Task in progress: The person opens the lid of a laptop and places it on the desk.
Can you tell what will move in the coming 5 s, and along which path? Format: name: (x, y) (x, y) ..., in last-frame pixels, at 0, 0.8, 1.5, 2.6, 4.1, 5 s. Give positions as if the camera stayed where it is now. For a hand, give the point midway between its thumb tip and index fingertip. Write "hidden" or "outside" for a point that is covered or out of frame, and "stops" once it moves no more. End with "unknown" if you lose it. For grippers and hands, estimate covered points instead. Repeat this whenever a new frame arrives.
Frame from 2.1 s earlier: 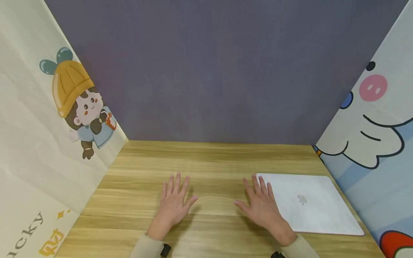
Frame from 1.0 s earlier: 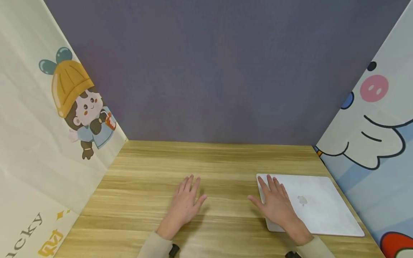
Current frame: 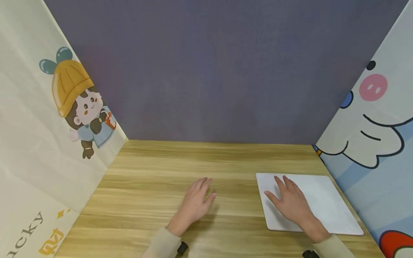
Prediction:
left hand: (215, 188) (224, 187) (234, 187) (245, 189) (254, 193) (261, 193)
right hand: (274, 186) (289, 186) (303, 182) (327, 185) (334, 194) (333, 194)

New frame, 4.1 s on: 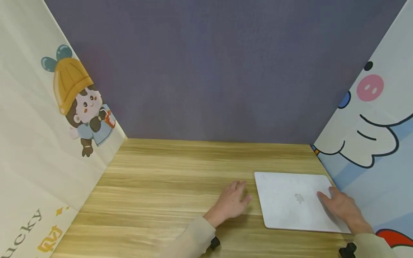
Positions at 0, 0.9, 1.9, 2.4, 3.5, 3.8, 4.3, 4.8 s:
silver laptop: (301, 200) (301, 200) (301, 200) (301, 199) (300, 200) (300, 201) (297, 199) (292, 199)
left hand: (251, 190) (258, 190) (266, 194) (268, 197) (269, 199) (270, 198) (264, 195) (259, 194)

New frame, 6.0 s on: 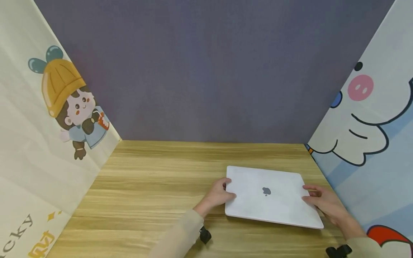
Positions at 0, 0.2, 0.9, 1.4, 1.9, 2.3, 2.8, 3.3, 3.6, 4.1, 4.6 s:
silver laptop: (269, 194) (266, 195) (253, 195) (245, 194) (234, 193) (227, 192) (219, 191) stops
left hand: (235, 191) (232, 191) (219, 190) (211, 189) (200, 189) (193, 188) (187, 187) (185, 187) (185, 187) (186, 188) (188, 190)
right hand: (307, 193) (303, 193) (291, 193) (281, 192) (269, 190) (261, 190) (253, 188) stops

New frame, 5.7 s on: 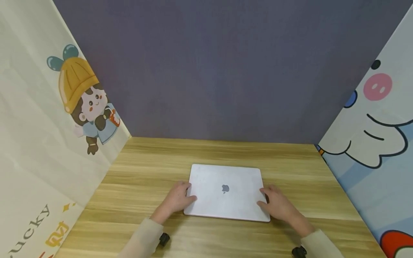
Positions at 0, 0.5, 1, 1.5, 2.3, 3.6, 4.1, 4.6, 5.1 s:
left hand: (194, 194) (196, 197) (196, 202) (196, 201) unknown
right hand: (262, 199) (260, 208) (261, 212) (260, 209) (260, 208) (262, 209) stops

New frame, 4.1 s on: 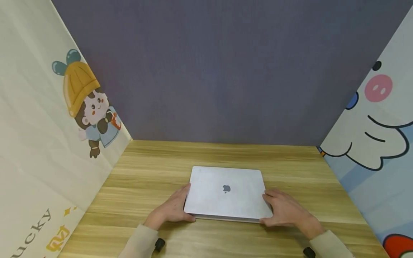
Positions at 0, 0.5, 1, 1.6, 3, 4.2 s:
right hand: (264, 210) (264, 210) (265, 209) (266, 207) (268, 200) (268, 190)

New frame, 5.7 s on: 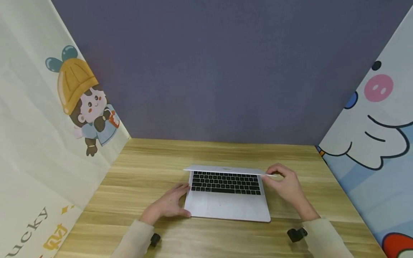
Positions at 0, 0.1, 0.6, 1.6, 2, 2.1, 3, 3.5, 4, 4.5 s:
right hand: (267, 177) (267, 176) (267, 174) (266, 166) (266, 163) (266, 162) (266, 159) (266, 157) (266, 155) (265, 152)

